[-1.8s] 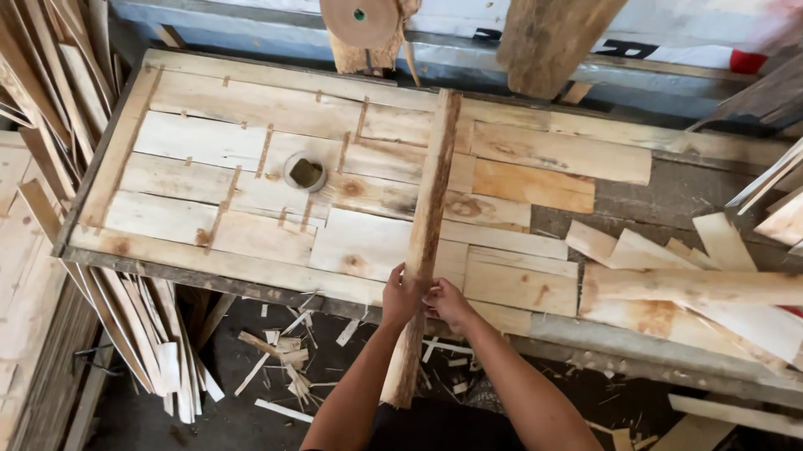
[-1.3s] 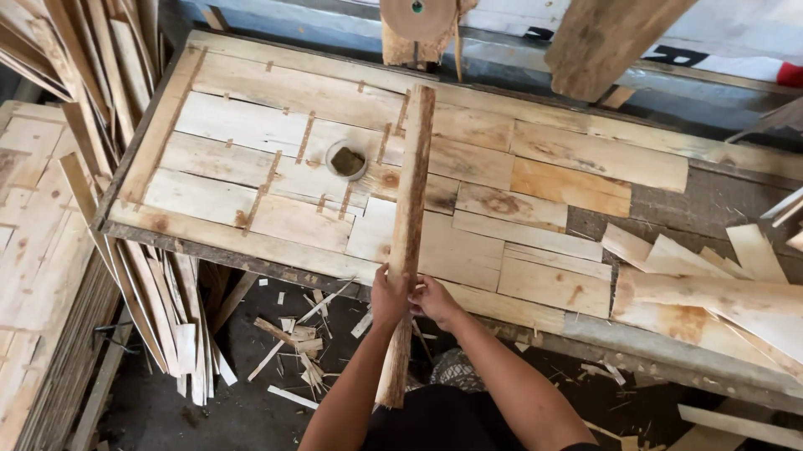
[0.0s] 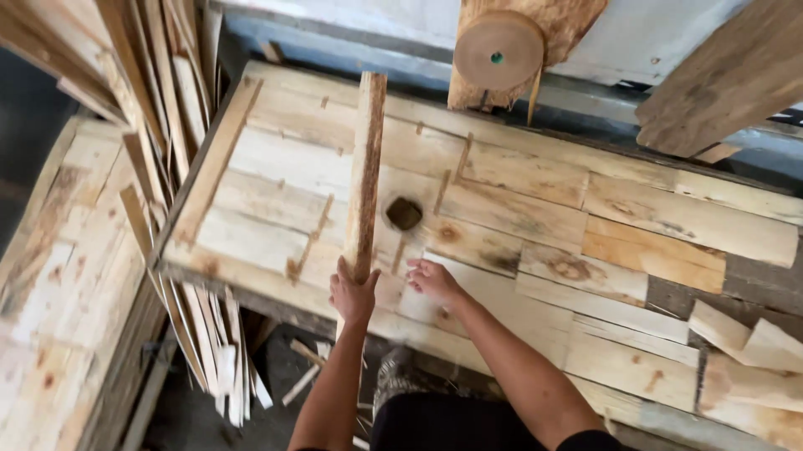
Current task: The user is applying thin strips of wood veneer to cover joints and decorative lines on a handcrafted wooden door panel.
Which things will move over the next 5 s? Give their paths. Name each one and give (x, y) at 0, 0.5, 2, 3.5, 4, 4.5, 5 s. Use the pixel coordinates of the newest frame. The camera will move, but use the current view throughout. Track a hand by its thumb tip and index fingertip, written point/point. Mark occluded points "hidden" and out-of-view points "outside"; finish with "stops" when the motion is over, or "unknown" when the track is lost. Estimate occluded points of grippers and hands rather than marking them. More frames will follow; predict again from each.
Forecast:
long wooden batten with bark edge: (359, 225) (337, 211) (339, 218) stops
short strip of brown gummed tape: hidden hidden hidden (429, 229) (431, 207) (430, 200) (426, 205)
left hand: (380, 273)/(339, 257) (338, 248)/(304, 233) (410, 232)/(398, 223) (423, 231)/(418, 223) (423, 210)/(422, 203) (425, 203)/(423, 207) (428, 208)/(418, 214)
right hand: (411, 273)/(406, 264) (367, 241)/(375, 223) (456, 239)/(454, 229) (434, 222)/(440, 219) (437, 200)/(441, 198) (432, 196)/(437, 194) (430, 195)/(436, 194)

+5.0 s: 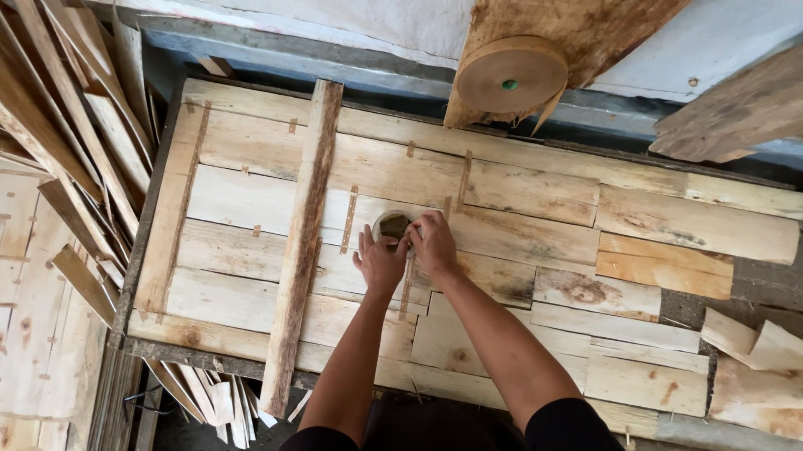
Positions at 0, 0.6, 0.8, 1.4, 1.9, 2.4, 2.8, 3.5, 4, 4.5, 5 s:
short strip of brown gummed tape: (405, 237) (402, 240) (402, 240) (404, 239) (403, 240) (402, 239) (400, 241) (402, 245) (398, 242) (415, 265) (437, 317)
left hand: (408, 240)/(396, 244) (402, 247)/(397, 248) (399, 248)/(397, 248) (397, 247)/(395, 247) (393, 247)/(391, 247) (394, 248)/(391, 249) (397, 247)/(394, 255) (399, 258)/(396, 261) (396, 258)/(393, 259) (408, 284)/(405, 284) (430, 331)/(430, 335)
right hand: (409, 228)/(415, 225) (405, 233)/(410, 231) (405, 234)/(409, 231) (404, 238)/(419, 214) (399, 240)/(420, 222) (399, 236)/(421, 223) (400, 234)/(421, 226) (399, 234)/(421, 226) (401, 231)/(420, 227) (426, 250)/(429, 250) (443, 301)/(447, 305)

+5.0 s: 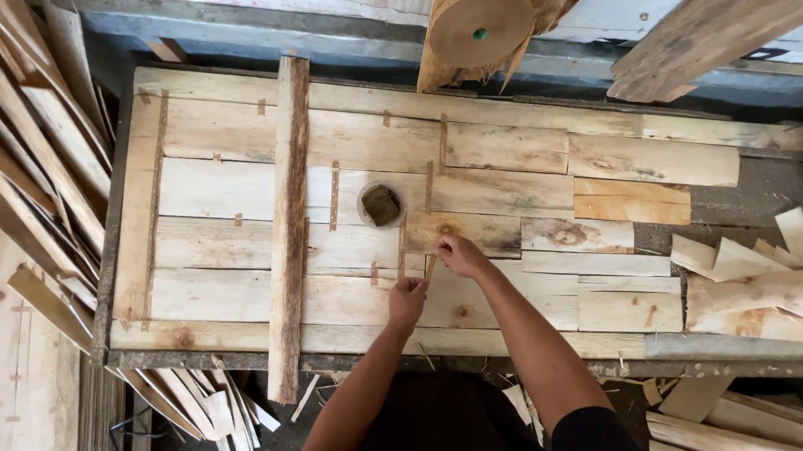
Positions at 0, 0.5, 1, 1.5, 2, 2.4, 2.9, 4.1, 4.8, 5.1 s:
right hand: (434, 250)/(438, 254) (435, 252)/(440, 248) (434, 250)/(441, 248) (439, 251)/(445, 250) (439, 249)/(444, 246) (437, 248)/(442, 245) (436, 247)/(443, 246) (433, 240)/(439, 239) stops

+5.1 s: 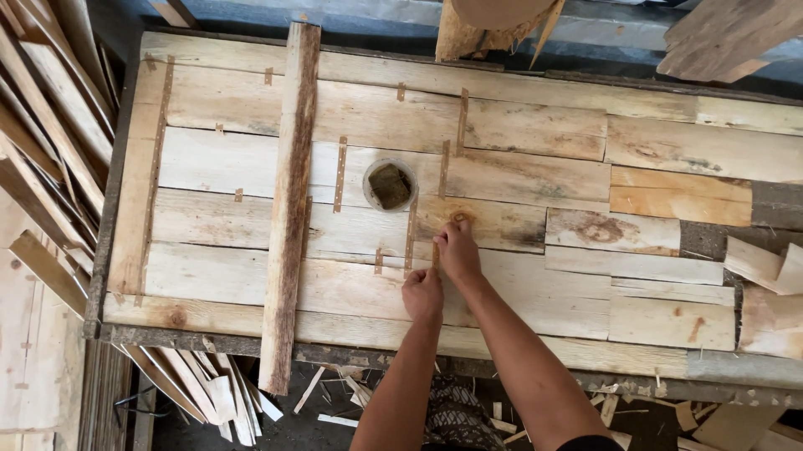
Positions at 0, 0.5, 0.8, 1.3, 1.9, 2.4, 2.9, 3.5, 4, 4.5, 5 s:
left hand: (432, 270)/(433, 275) (432, 284)/(422, 277) (424, 284)/(409, 253) (429, 283)/(407, 261) (428, 284)/(411, 257) (428, 292)/(435, 255) (429, 287)/(426, 256) stops
right hand: (435, 237)/(443, 235) (434, 238)/(444, 236) (433, 237)/(443, 235) (435, 237)/(445, 235) (440, 235)/(447, 230) (441, 237)/(451, 231) (439, 239)/(453, 240) (432, 244)/(456, 250) (431, 255)/(453, 247) (435, 270)/(451, 250) (434, 271)/(449, 258)

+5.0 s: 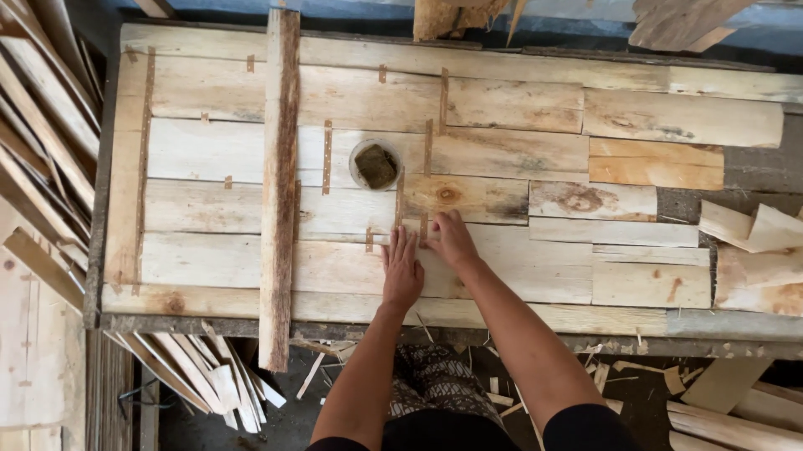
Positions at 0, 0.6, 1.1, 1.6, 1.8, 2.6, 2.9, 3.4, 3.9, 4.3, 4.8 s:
left hand: (416, 263)/(413, 232) (413, 268)/(387, 241) stops
right hand: (423, 245)/(436, 230) (421, 246)/(435, 226) (421, 229)/(437, 223) (419, 255)/(435, 229) (428, 229)/(434, 226) (366, 203)/(381, 175) (363, 209)/(382, 186) (423, 249)/(422, 230) (420, 246)/(421, 231) (430, 260)/(419, 244) (435, 264)/(419, 246)

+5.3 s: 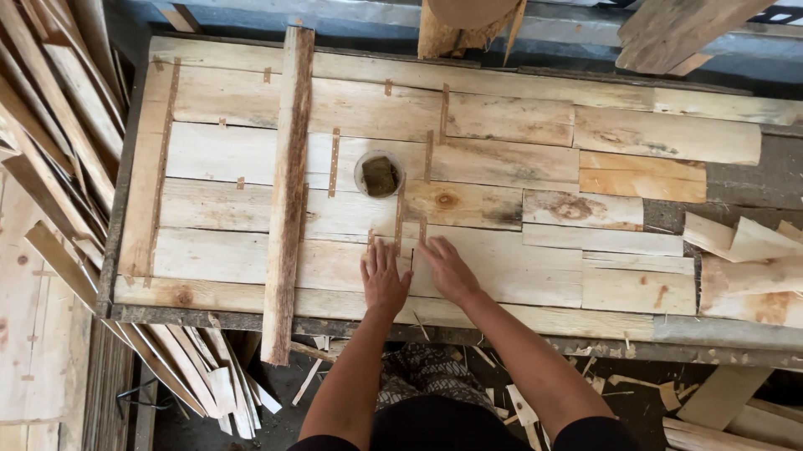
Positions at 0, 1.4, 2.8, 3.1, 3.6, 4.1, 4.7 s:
left hand: (411, 271)/(388, 243) (412, 273)/(389, 244) (391, 279)/(394, 250) (399, 306)/(402, 279) (386, 318)/(391, 293) stops
right hand: (439, 265)/(420, 248) (437, 244)/(427, 218) (416, 324)/(414, 302) (413, 347)/(410, 326) (420, 342)/(416, 335) (421, 321)/(412, 291) (418, 327)/(411, 298)

